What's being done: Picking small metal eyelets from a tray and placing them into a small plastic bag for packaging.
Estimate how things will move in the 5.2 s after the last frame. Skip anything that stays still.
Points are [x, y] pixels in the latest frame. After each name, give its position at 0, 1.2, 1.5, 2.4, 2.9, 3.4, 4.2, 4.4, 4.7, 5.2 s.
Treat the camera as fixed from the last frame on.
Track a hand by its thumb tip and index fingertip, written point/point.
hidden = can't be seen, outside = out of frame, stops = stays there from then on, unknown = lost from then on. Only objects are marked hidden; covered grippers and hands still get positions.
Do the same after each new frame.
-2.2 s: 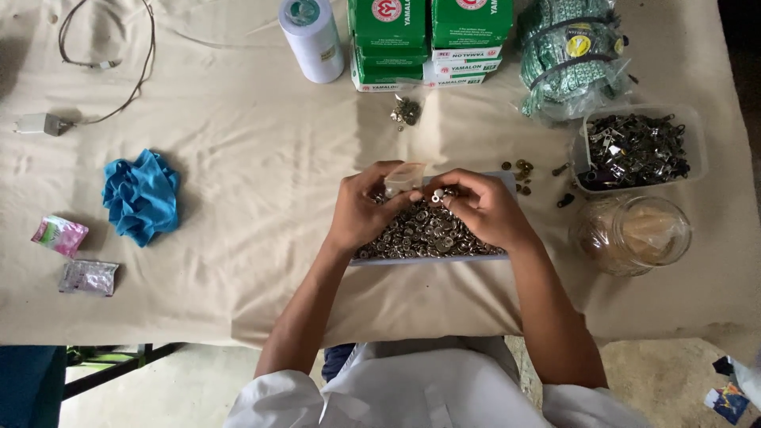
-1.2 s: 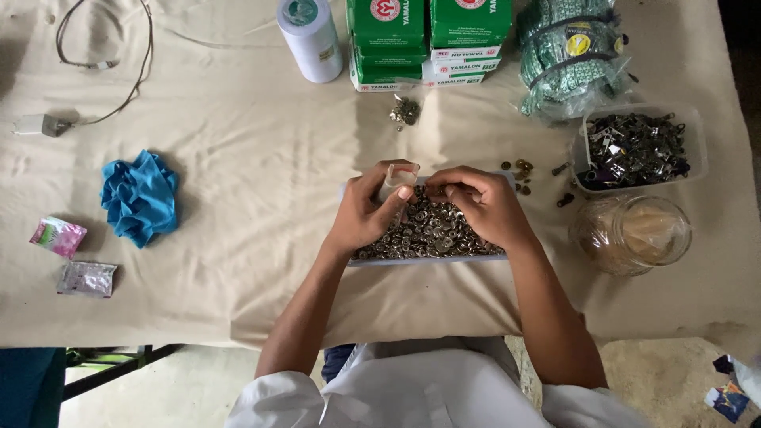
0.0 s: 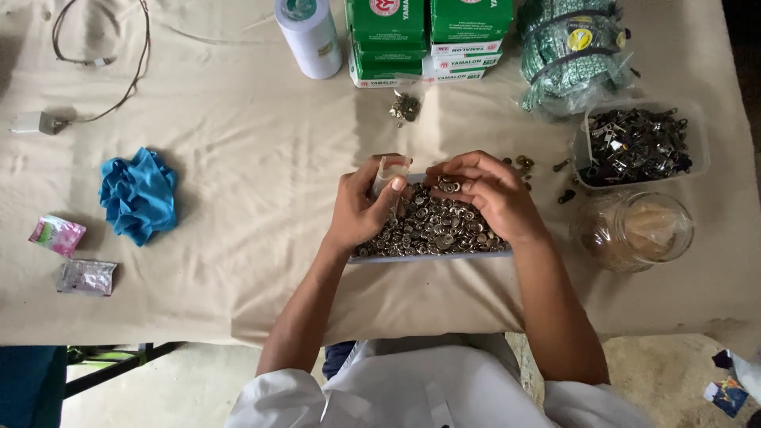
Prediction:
small clear plastic zip bag: [390, 176] [399, 178] [409, 189] [411, 193] [398, 183] [392, 168] [399, 174] [400, 173] [398, 172] [402, 184]
left hand: [400, 179]/[407, 166] [411, 183]/[414, 167] [423, 202]/[422, 184] [423, 206]/[424, 190] [414, 186]/[418, 165] [413, 172]/[410, 169] [412, 182]/[413, 163] [412, 181]/[415, 165] [411, 180]/[414, 165] [419, 193]/[419, 166]
right hand: [461, 185]/[444, 173] [440, 196]/[432, 183] [455, 173]/[451, 166] [459, 181]/[437, 161] [427, 208]/[416, 201] [430, 194]/[418, 181] [442, 182]/[429, 171] [449, 176]/[434, 164] [445, 183]/[430, 174] [439, 190]/[424, 181]

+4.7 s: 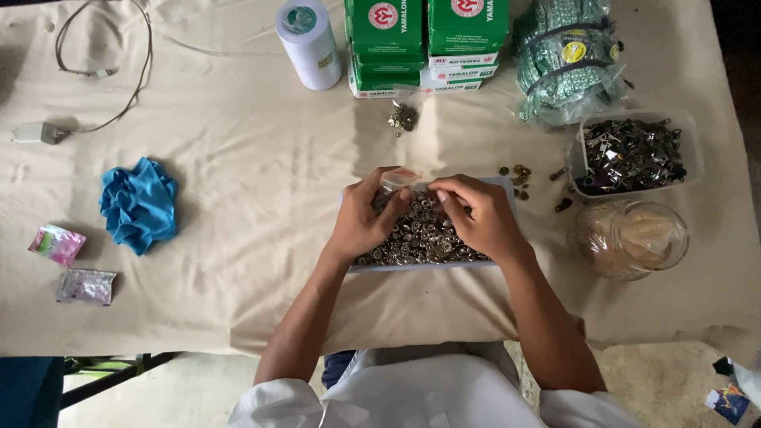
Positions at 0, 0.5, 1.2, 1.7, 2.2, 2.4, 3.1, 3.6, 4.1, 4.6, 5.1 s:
small clear plastic zip bag: [397, 183] [401, 195] [401, 192] [400, 192] [401, 192] [401, 193] [404, 200] [408, 218] [415, 204] [417, 187] [409, 189]
left hand: [409, 191]/[413, 176] [417, 204]/[417, 177] [407, 198]/[418, 188] [408, 199]/[418, 190] [409, 199]/[419, 188] [409, 199]/[420, 189] [412, 201]/[425, 200] [425, 228]/[430, 212] [421, 224]/[428, 192] [415, 209]/[419, 186] [415, 204]/[414, 186]
right hand: [443, 193]/[428, 184] [438, 200]/[422, 192] [433, 199]/[424, 192] [432, 206]/[428, 195] [430, 205]/[428, 196] [429, 206]/[427, 197] [437, 198]/[435, 190] [433, 220]/[426, 214] [444, 206]/[434, 199] [450, 193]/[442, 186] [429, 203]/[423, 201]

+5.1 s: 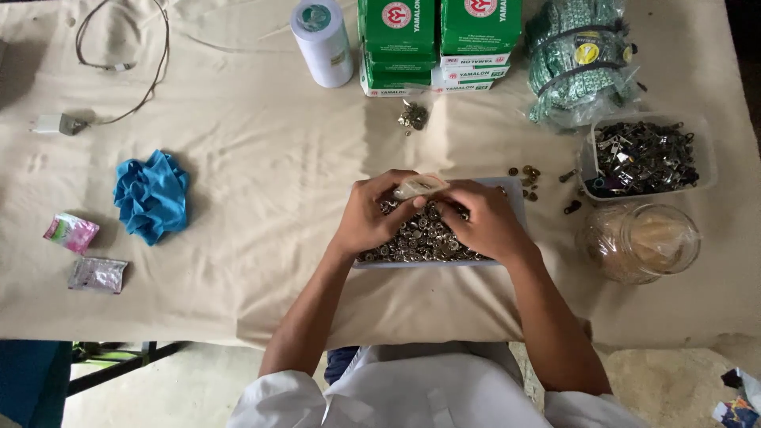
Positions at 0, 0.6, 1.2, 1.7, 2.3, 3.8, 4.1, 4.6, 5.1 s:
small clear plastic zip bag: [417, 187] [420, 191] [408, 180] [407, 180] [409, 177] [410, 179] [413, 185] [409, 181] [399, 184]
left hand: [423, 201]/[422, 184] [428, 207]/[424, 189] [415, 192]/[410, 184] [417, 190]/[412, 184] [416, 185]/[412, 182] [420, 196]/[412, 183] [427, 207]/[415, 186] [422, 197]/[414, 189] [416, 198]/[410, 180]
right hand: [437, 201]/[431, 199] [426, 207]/[427, 207] [428, 211]/[416, 200] [425, 215]/[414, 200] [426, 214]/[415, 199] [424, 222]/[422, 217] [428, 211]/[425, 208] [435, 199]/[429, 191] [439, 203]/[429, 190]

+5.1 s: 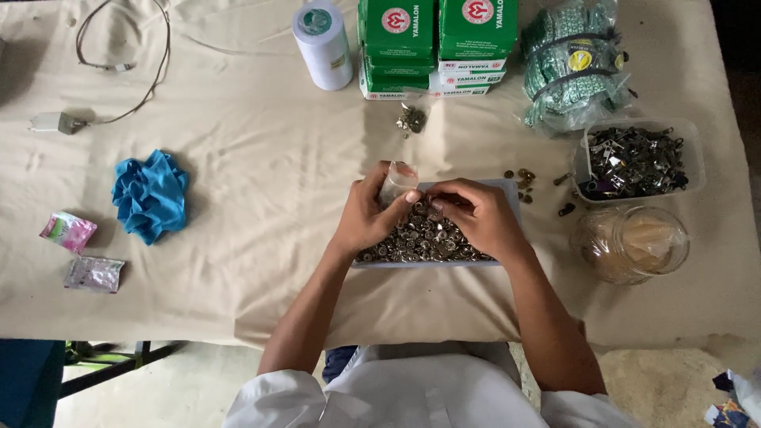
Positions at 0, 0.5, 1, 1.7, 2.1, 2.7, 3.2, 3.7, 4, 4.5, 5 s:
small clear plastic zip bag: [398, 183] [401, 186] [402, 187] [403, 186] [405, 186] [411, 188] [418, 206] [423, 201] [422, 199] [428, 203] [428, 205]
left hand: [415, 197]/[410, 180] [417, 197]/[416, 178] [417, 197]/[418, 179] [418, 197]/[419, 180] [418, 196]/[420, 182] [421, 199]/[424, 183] [433, 219]/[435, 191] [429, 218]/[435, 192] [425, 216]/[430, 194] [427, 224]/[425, 205] [436, 231]/[427, 213]
right hand: [438, 202]/[428, 189] [437, 209]/[424, 193] [437, 200]/[422, 187] [431, 212]/[425, 199] [433, 209]/[426, 194] [447, 196]/[439, 182] [443, 202]/[437, 194] [442, 202]/[435, 196] [447, 196]/[440, 189] [453, 195]/[446, 187] [456, 194]/[449, 187]

